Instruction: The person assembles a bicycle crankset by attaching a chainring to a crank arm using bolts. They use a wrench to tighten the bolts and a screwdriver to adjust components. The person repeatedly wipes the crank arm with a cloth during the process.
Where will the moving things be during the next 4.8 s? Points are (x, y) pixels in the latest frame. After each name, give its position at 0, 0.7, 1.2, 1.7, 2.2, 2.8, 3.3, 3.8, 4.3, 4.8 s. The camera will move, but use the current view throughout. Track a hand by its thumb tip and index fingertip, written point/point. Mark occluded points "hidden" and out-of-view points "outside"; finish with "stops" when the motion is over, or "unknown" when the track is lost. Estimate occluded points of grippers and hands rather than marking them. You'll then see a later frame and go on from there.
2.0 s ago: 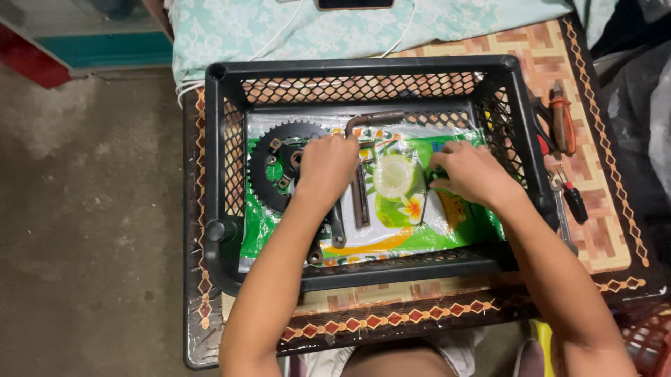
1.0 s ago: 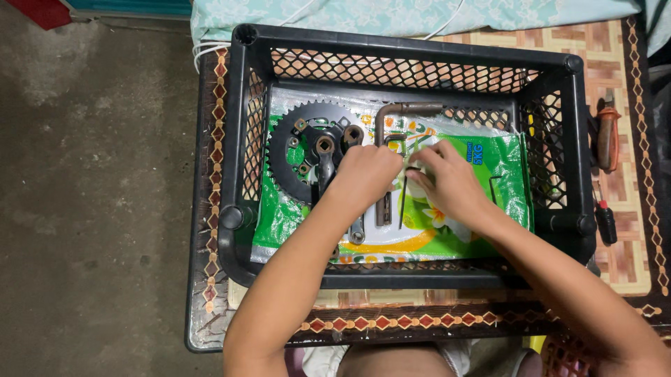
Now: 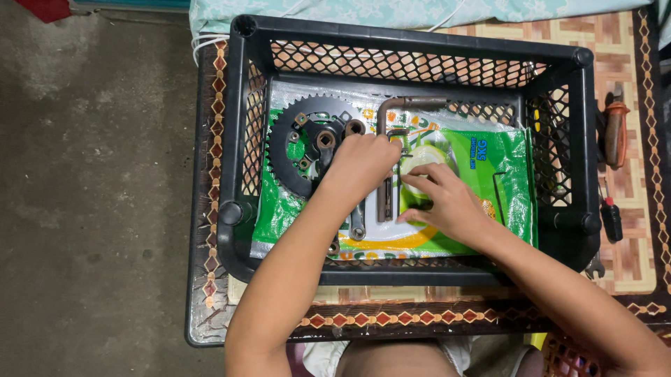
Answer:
thin dark hex key: (498, 195) (498, 195) (498, 195) (498, 195) hidden hidden (407, 197) stops
right hand: (401, 220)/(403, 178) (403, 221)/(405, 179) (403, 219)/(401, 173) (402, 222)/(398, 175) (443, 195)/(443, 173) (472, 177)/(475, 170) (422, 175)/(424, 165) (413, 219)/(408, 189) (411, 217)/(405, 185) (419, 212)/(407, 186)

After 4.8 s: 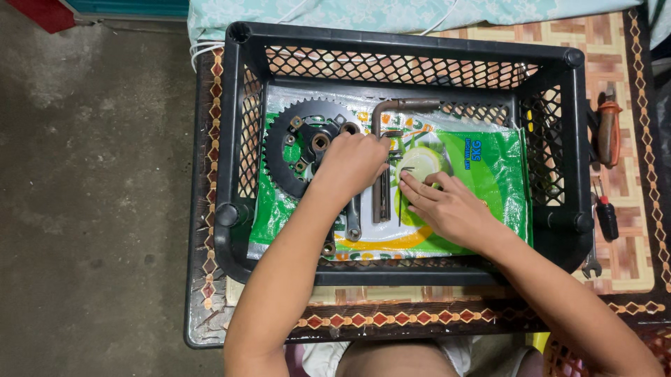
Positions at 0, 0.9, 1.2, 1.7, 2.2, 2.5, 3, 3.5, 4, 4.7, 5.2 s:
left hand: (386, 169)/(377, 154) (384, 168)/(371, 157) (387, 164)/(377, 155) (387, 208)/(389, 213) (384, 200)/(384, 205) (381, 197)/(390, 202) (382, 197)/(386, 201) (381, 196)/(388, 201) (379, 196)/(386, 201) stops
right hand: (415, 210)/(403, 185) (412, 218)/(404, 189) (417, 215)/(405, 188) (431, 196)/(419, 171) (424, 193)/(411, 165) (421, 190)/(407, 162) (422, 192)/(407, 163) (422, 192)/(407, 163) (422, 195)/(404, 169) (416, 195)/(395, 170) (418, 196)/(395, 172)

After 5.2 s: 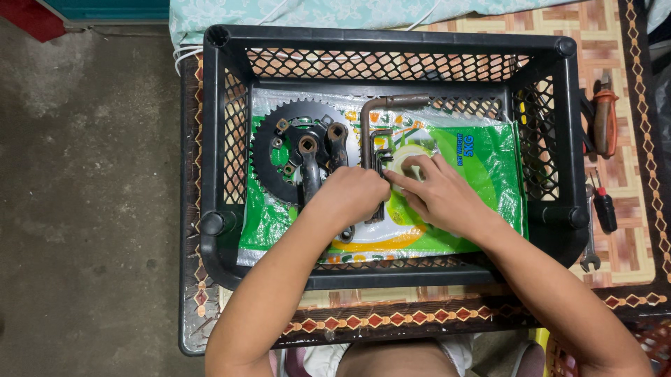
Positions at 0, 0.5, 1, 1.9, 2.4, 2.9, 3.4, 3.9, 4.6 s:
left hand: (369, 196)/(372, 201) (369, 198)/(374, 203) (386, 192)/(391, 182) (419, 186)/(419, 184) (429, 182)/(420, 178) (416, 177)/(418, 172) (412, 185)/(437, 172) (413, 161)/(420, 143) (419, 174)/(425, 136)
right hand: (408, 196)/(384, 172) (407, 197)/(384, 174) (409, 197)/(393, 174) (441, 200)/(442, 184) (451, 192)/(454, 176) (455, 192)/(458, 178) (456, 195)/(457, 177) (464, 189)/(470, 151) (463, 191)/(477, 146)

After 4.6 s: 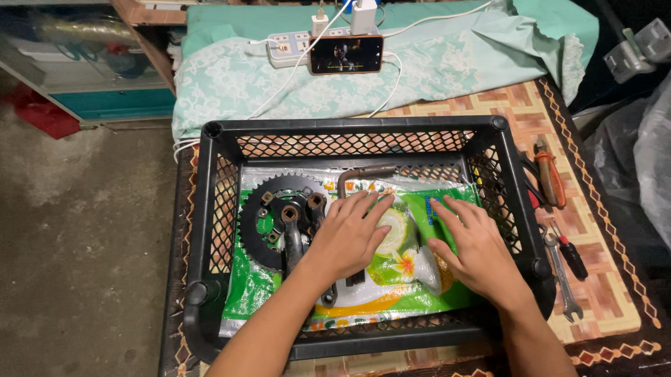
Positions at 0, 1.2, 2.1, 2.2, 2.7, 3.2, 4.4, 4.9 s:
small rusty hex key: hidden hidden hidden hidden (573, 216) (432, 241) (376, 251) (373, 254)
left hand: (388, 230)/(389, 197) (382, 216)/(386, 200) (404, 239)/(417, 208) (404, 238)/(414, 209) (411, 236)/(416, 208) (422, 253)/(420, 246) (369, 205)/(358, 206) (368, 208)/(358, 208)
right hand: (430, 242)/(435, 202) (520, 221)/(529, 209) (542, 227)/(550, 223) (543, 225)/(552, 224) (593, 208)/(594, 211) (441, 237)/(444, 224) (384, 237)/(380, 234) (377, 243)/(378, 238)

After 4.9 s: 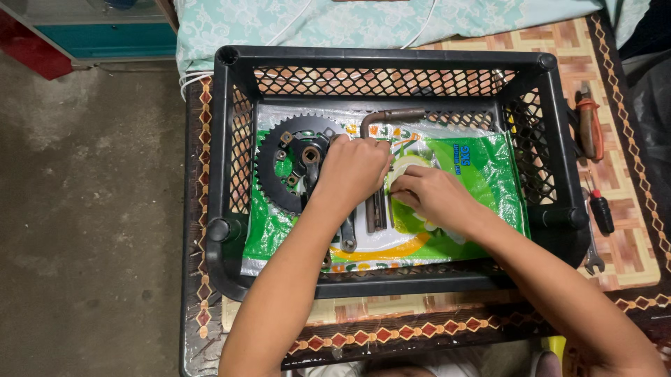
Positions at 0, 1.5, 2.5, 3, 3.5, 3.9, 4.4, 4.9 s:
left hand: (390, 158)/(378, 159) (390, 166)/(384, 162) (432, 189)/(461, 161) (445, 192)/(470, 163) (619, 201)/(612, 178) (600, 182)/(580, 173) (601, 180)/(584, 172) (588, 304)/(574, 288)
right hand: (395, 196)/(397, 192) (397, 197)/(399, 190) (604, 177)/(608, 168) (561, 204)/(566, 198) (595, 198)/(600, 189) (560, 188)/(559, 180) (619, 193)/(620, 186) (586, 210)/(587, 202)

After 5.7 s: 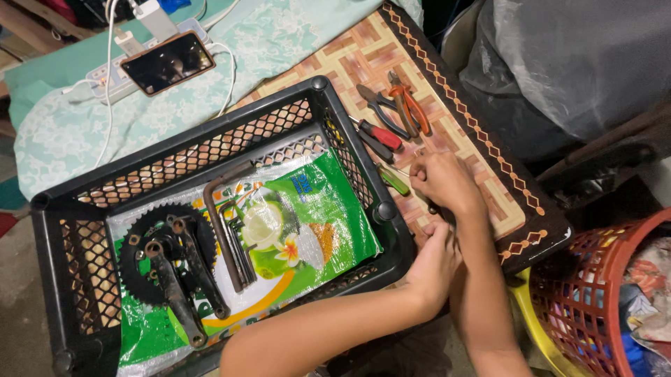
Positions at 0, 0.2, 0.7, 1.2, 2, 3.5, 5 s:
small silver hex key: hidden (404, 167) (375, 184) (274, 262) (251, 235) (238, 257) (243, 262)
left hand: (445, 253)/(440, 233) (436, 268)/(438, 251) (327, 223)/(315, 200) (262, 244)/(266, 241) (202, 227)/(192, 226) (210, 233)/(202, 229) (229, 256)/(233, 253)
right hand: (414, 178)/(414, 172) (420, 171)/(421, 165) (385, 188)/(387, 183) (283, 254)/(270, 242) (249, 220)/(251, 215) (240, 246)/(240, 239) (250, 241)/(251, 232)

